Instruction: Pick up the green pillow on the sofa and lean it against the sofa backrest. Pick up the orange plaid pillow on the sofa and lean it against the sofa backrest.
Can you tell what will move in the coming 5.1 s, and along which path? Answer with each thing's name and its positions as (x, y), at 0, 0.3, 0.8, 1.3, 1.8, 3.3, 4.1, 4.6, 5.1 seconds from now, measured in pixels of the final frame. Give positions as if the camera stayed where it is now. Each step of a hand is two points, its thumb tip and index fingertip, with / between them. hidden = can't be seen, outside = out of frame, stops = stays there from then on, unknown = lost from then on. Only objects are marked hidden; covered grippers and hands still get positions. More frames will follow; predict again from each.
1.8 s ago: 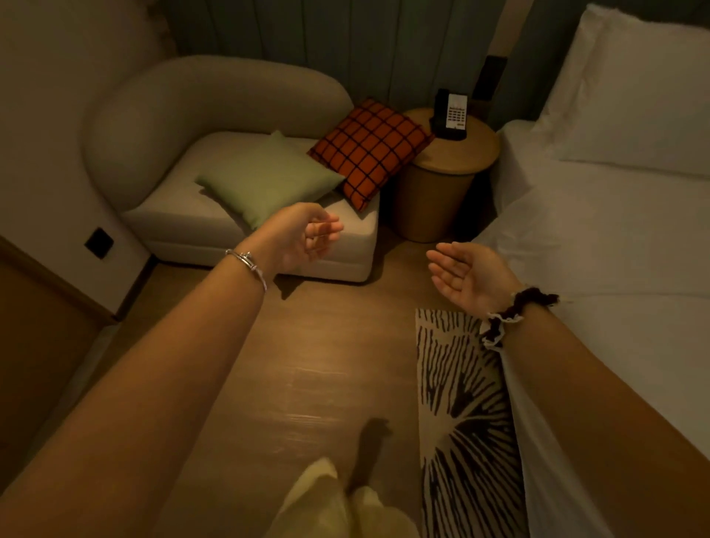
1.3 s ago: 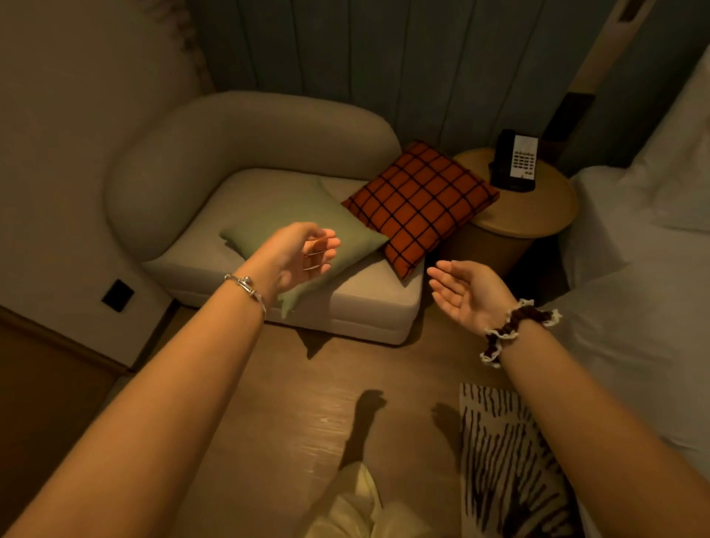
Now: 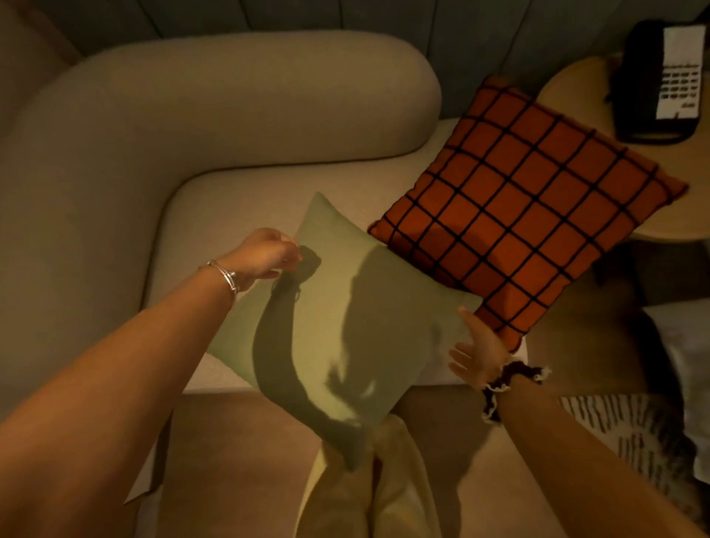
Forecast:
green pillow: (338, 324) (343, 319) (344, 315) (264, 247) (127, 169) (218, 142) (214, 149) stops
left hand: (300, 254)/(303, 254) (297, 265)/(298, 271) (277, 259)/(278, 275) (91, 205)/(126, 222) outside (109, 132)/(113, 132) (98, 228)/(95, 224) (224, 430)/(237, 433) (320, 439)/(338, 441)
right hand: (456, 308)/(459, 326) (427, 312)/(436, 328) (416, 305)/(425, 312) (353, 176)/(376, 187) (176, 89)/(230, 101) (230, 92)/(276, 95) (299, 225)/(286, 225) (506, 494)/(490, 501) outside

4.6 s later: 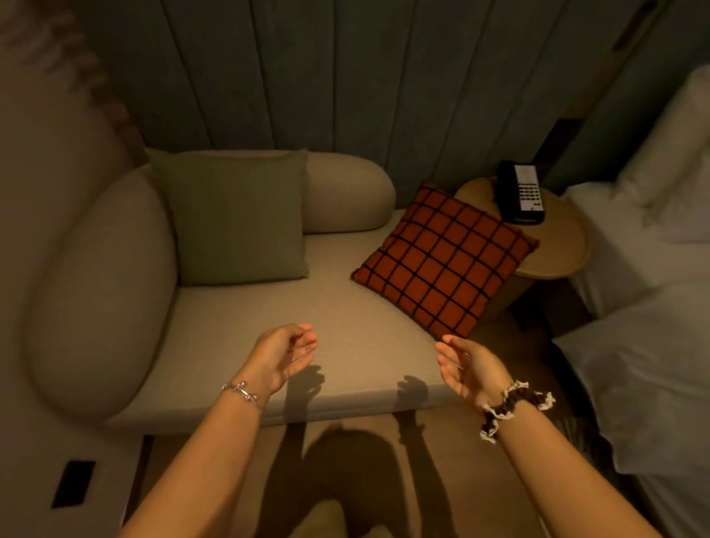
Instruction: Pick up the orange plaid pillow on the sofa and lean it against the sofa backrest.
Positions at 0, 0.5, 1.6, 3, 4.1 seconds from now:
orange plaid pillow: (446, 261) (446, 261) (446, 261) (468, 310) (272, 317)
left hand: (301, 331)/(311, 327) (351, 343)/(362, 339) (440, 233)/(444, 229) (421, 260)/(426, 271) (136, 349)/(151, 346)
right hand: (448, 339)/(441, 339) (524, 373)/(515, 371) (526, 267)/(524, 279) (546, 244)/(541, 252) (352, 289)/(351, 269)

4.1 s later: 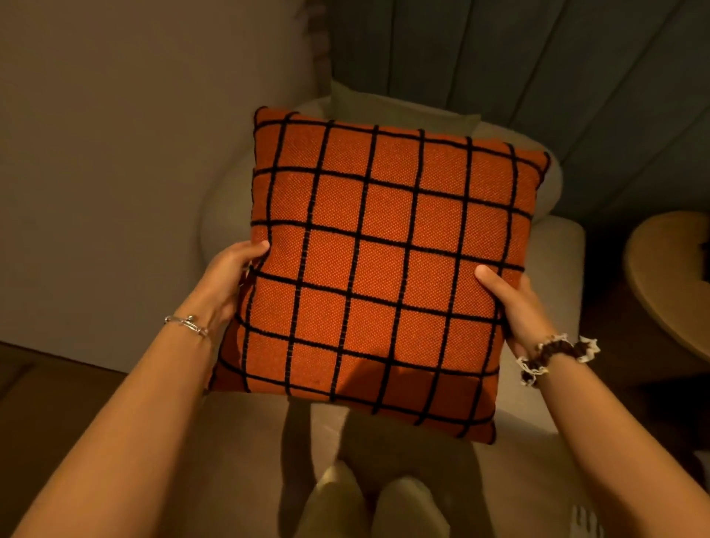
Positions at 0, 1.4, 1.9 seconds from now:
orange plaid pillow: (379, 270) (371, 202) (360, 205)
left hand: (271, 244)/(282, 246) (303, 207)/(314, 196) (296, 204)/(305, 196)
right hand: (476, 272)/(481, 253) (392, 223)/(413, 206) (385, 220)/(413, 215)

